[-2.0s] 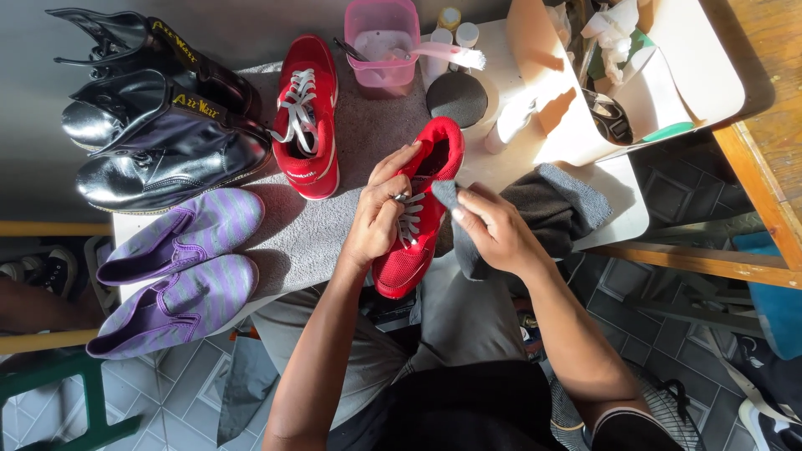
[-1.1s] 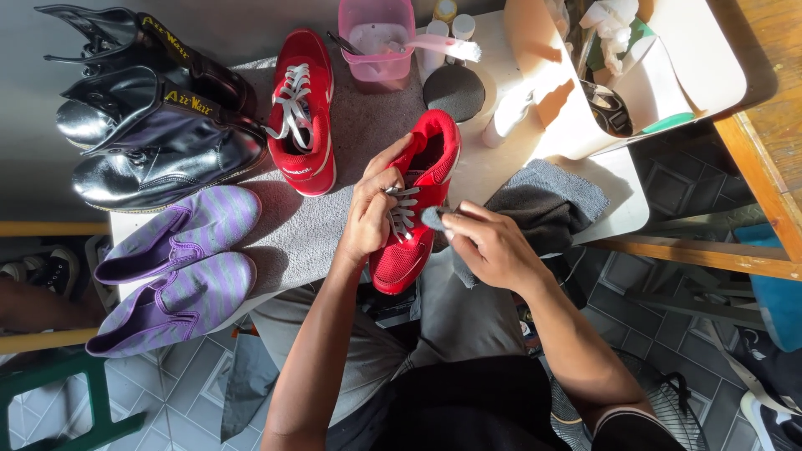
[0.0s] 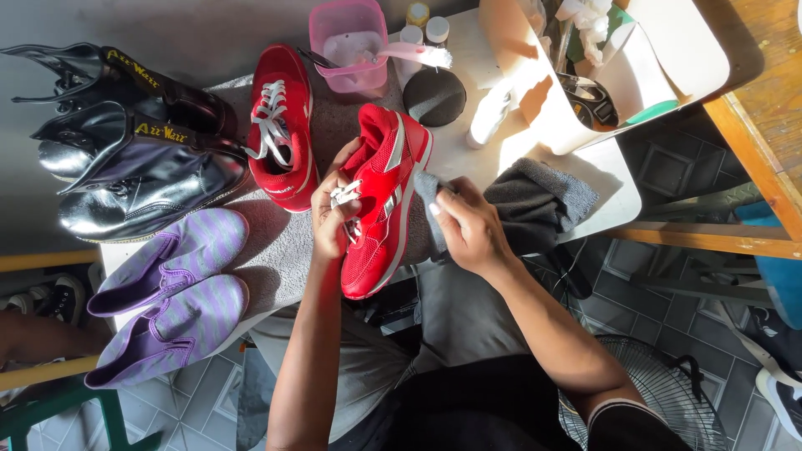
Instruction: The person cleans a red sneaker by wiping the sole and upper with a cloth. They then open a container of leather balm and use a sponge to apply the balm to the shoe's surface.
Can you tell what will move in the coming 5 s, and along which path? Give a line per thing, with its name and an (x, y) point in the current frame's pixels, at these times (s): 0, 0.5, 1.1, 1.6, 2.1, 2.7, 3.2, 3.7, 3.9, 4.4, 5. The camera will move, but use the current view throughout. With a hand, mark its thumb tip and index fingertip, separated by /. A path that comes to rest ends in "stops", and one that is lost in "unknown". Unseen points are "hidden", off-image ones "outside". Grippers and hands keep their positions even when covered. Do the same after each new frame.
red sneaker with white laces: (383, 200) (389, 203) (379, 198) (377, 199) (378, 198) (379, 197) (379, 197) (381, 196) (381, 196) (381, 193) (390, 228)
grey cleaning cloth: (526, 205) (524, 206) (518, 212) (513, 219) (509, 221) (509, 217) (511, 219) (496, 235) (493, 236) (492, 237) (491, 223)
left hand: (356, 203)/(356, 201) (369, 214)/(367, 193) (349, 200)/(353, 190) (345, 200)/(350, 193) (345, 199)/(350, 193) (346, 198)/(353, 190) (343, 199)/(351, 193) (346, 202)/(352, 195) (347, 199)/(354, 192) (348, 200)/(355, 190) (371, 228)/(357, 219)
right hand: (435, 204)/(427, 199) (431, 204)/(416, 200) (425, 241)/(411, 241) (422, 238)/(399, 229) (409, 259)/(379, 257) (412, 241)/(386, 243) (417, 237)/(391, 226) (391, 290)/(364, 279) (384, 298)/(357, 290) (379, 305)/(352, 305) (467, 201)/(462, 194)

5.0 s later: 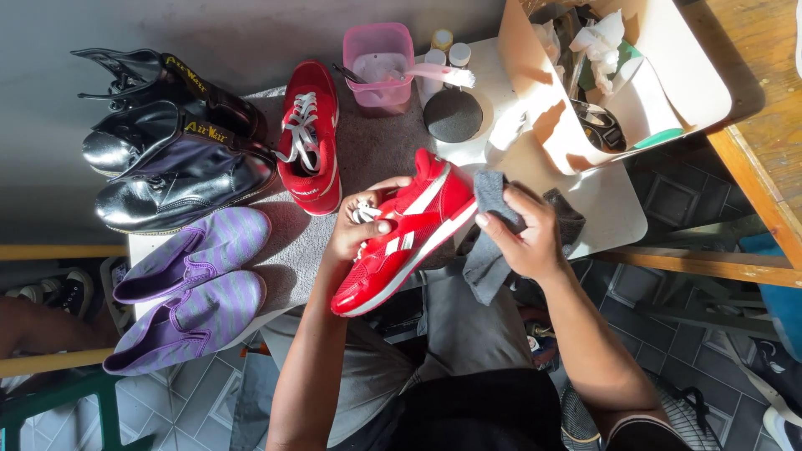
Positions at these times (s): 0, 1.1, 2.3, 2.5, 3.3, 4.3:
red sneaker with white laces: (406, 233) (410, 236) (410, 238) (409, 237) (410, 242) (467, 221)
grey cleaning cloth: (504, 232) (511, 247) (511, 247) (512, 247) (510, 244) (541, 228)
left hand: (389, 232)/(375, 223) (404, 231)/(380, 223) (404, 236)/(379, 227) (407, 235)/(377, 226) (405, 240)/(377, 227) (464, 282)/(464, 196)
right hand: (482, 210)/(478, 204) (497, 222)/(471, 224) (499, 217)/(476, 208) (493, 225)/(468, 219) (497, 216)/(492, 226) (467, 267)/(524, 214)

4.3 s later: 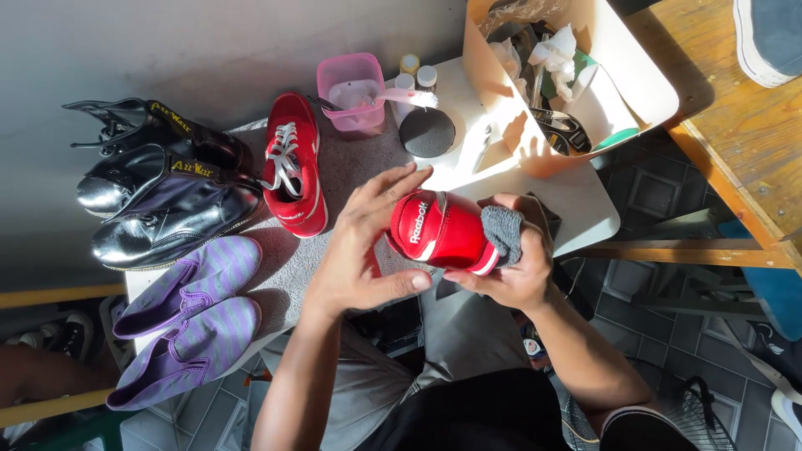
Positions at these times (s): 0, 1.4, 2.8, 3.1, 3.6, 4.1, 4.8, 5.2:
red sneaker with white laces: (441, 232) (440, 266) (397, 291) (396, 296) (393, 301) (384, 308) (392, 322) (381, 282)
grey cleaning cloth: (511, 233) (485, 280) (488, 260) (483, 257) (484, 258) (486, 249) (488, 247) (612, 222)
left hand: (439, 290)/(435, 210) (392, 263)/(445, 235) (327, 319)/(377, 300) (325, 326)/(370, 318) (318, 330)/(361, 328) (308, 335)/(347, 341) (333, 347)/(359, 351) (301, 298)/(331, 306)
right hand: (448, 275)/(495, 221) (485, 288)/(470, 301) (466, 316)/(481, 314) (449, 282)/(452, 297) (449, 318)/(448, 331) (421, 295)/(427, 299) (421, 289)/(425, 295) (732, 200)/(754, 179)

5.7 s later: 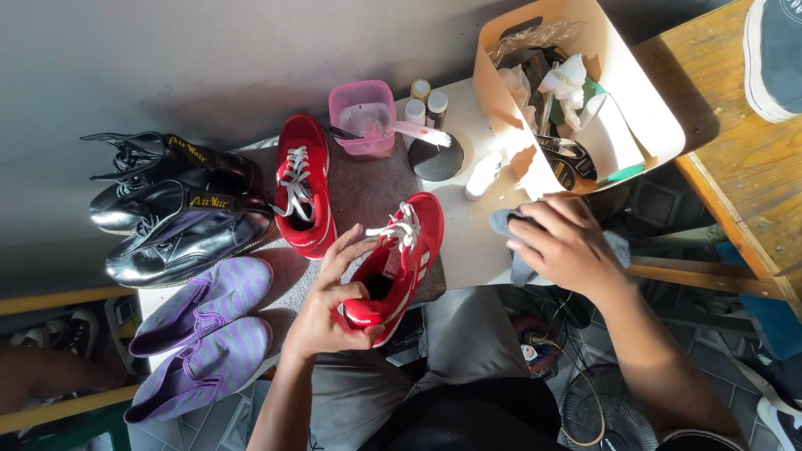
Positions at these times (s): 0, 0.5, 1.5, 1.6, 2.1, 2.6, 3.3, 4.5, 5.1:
grey cleaning cloth: (545, 248) (608, 216) stops
round black leather balm tin: (568, 160) (568, 160) (552, 210) (524, 229) (499, 221) (502, 241) (507, 255) stops
left hand: (378, 318)/(367, 311) (346, 315)/(348, 301) (361, 333)/(313, 284) stops
right hand: (511, 237)/(517, 228) (576, 146)/(576, 133) (570, 221)/(565, 206) (547, 240)/(539, 220) (488, 255)/(521, 179) (461, 279)/(533, 223) (458, 290)/(543, 238) stops

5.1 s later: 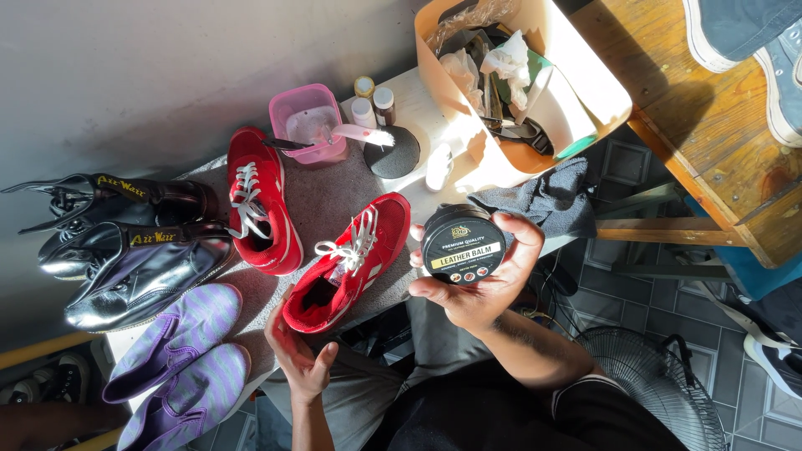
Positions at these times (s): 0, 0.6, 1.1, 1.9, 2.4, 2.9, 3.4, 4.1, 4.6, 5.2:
round black leather balm tin: (462, 246) (463, 245) (464, 245) (464, 245) (464, 245) (456, 227) (435, 254) (440, 255) (418, 290) (393, 346)
left hand: (331, 344)/(280, 302) (331, 344)/(281, 301) (331, 342)/(281, 302) (331, 344)/(281, 301) (331, 344)/(281, 302) (331, 342)/(280, 301) (331, 342)/(282, 301) (333, 343)/(284, 301) (314, 386)/(295, 360) (354, 368)/(399, 294)
right hand: (418, 288)/(495, 223) (418, 285)/(495, 223) (418, 283)/(497, 222) (420, 279)/(496, 224) (419, 282)/(496, 224) (482, 272)/(450, 196) (421, 305)/(449, 220) (397, 285)/(441, 206) (380, 330)/(411, 247) (348, 414)/(369, 306)

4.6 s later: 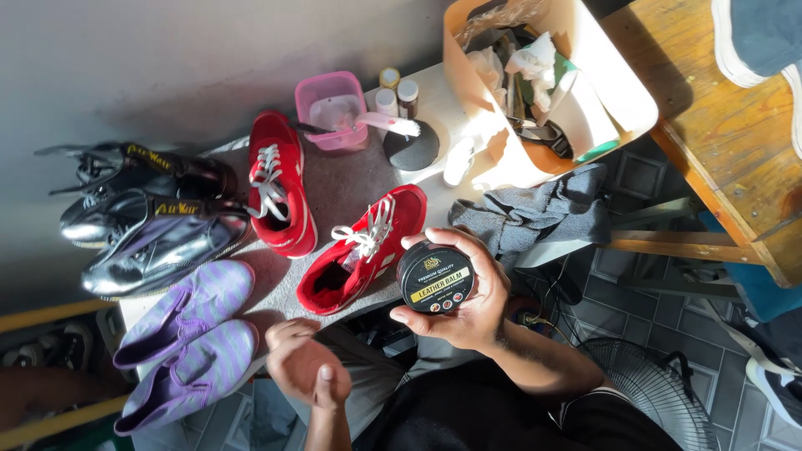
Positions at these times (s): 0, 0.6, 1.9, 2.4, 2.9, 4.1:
round black leather balm tin: (436, 278) (405, 332) (404, 341) (407, 347) (405, 351) (407, 344)
left hand: (323, 366)/(306, 340) (364, 352)/(412, 284) (373, 374)/(426, 280) (378, 373)/(420, 287) (387, 405)/(423, 307) (381, 352)/(412, 289)
right hand: (396, 314)/(432, 235) (359, 393)/(387, 289) (400, 394)/(386, 298) (409, 403)/(392, 303) (407, 411)/(388, 305) (396, 402)/(376, 310)

